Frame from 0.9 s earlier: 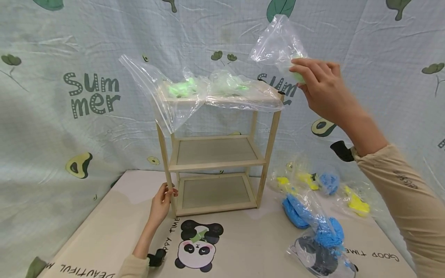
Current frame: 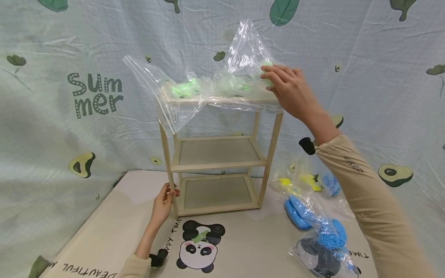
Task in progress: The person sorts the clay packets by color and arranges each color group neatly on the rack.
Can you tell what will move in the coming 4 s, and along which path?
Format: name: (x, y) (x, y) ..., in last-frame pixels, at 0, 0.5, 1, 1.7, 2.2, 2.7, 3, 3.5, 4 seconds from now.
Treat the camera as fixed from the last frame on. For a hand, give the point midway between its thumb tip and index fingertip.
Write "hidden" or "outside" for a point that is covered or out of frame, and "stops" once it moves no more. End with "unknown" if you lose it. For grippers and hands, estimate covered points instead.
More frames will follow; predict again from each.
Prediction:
green clay packet: (266, 74) (264, 82) (263, 85) (263, 87) stops
right hand: (262, 83) (258, 92) (257, 92) (257, 94) (259, 93) (272, 105) (277, 124) (288, 159) (295, 186)

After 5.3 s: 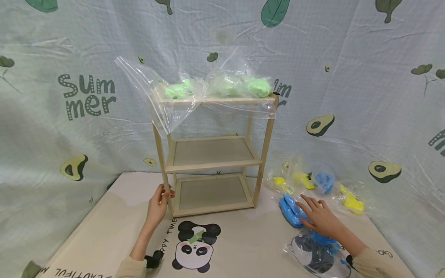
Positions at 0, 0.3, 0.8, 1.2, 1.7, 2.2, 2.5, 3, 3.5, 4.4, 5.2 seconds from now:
oblong blue clay packet: (292, 211) (292, 211) (292, 210) (291, 209) (290, 209) (290, 211) (289, 211) (290, 211) (291, 208) (287, 204) (267, 188)
right hand: (294, 212) (290, 212) (287, 215) (284, 216) (284, 216) (285, 217) (285, 218) (286, 218) (288, 215) (285, 210) (265, 198)

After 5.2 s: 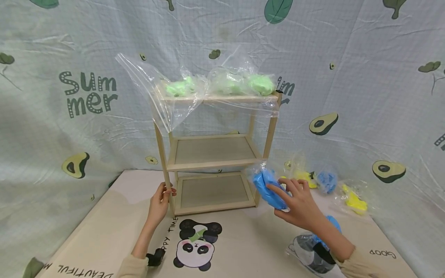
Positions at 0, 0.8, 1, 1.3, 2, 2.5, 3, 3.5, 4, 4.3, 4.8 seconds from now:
oblong blue clay packet: (270, 189) (245, 172) (240, 165) (235, 158) (230, 151) (227, 149) (225, 149) (224, 151) (224, 151) (221, 149) (207, 148)
right hand: (267, 198) (243, 180) (238, 174) (231, 166) (230, 155) (227, 153) (224, 152) (229, 159) (232, 165) (229, 167) (210, 166)

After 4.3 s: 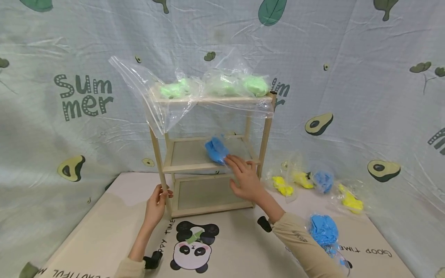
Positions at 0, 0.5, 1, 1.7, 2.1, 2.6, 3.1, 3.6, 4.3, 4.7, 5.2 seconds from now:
oblong blue clay packet: (217, 151) (203, 149) (186, 149) stops
right hand: (224, 168) (206, 168) (188, 168) (192, 173) (213, 180) (251, 200) (290, 215) (316, 224) (315, 225) (311, 232) (309, 234)

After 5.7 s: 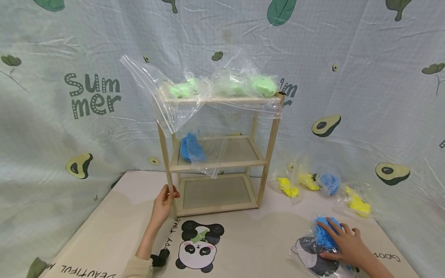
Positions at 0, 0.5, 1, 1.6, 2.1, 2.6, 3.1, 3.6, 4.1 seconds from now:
lumpy blue clay packet: (328, 233) (325, 235) (321, 235) (311, 230) (302, 221) (291, 204) (276, 189) (259, 171) (242, 157)
right hand: (314, 238) (314, 238) (310, 238) (299, 234) (289, 225) (280, 209) (266, 196) (249, 177) (231, 162)

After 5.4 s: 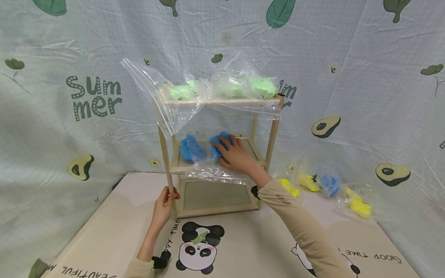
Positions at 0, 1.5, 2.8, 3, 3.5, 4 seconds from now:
right hand: (212, 150) (214, 160) (291, 171) (304, 173) (325, 172) (337, 168)

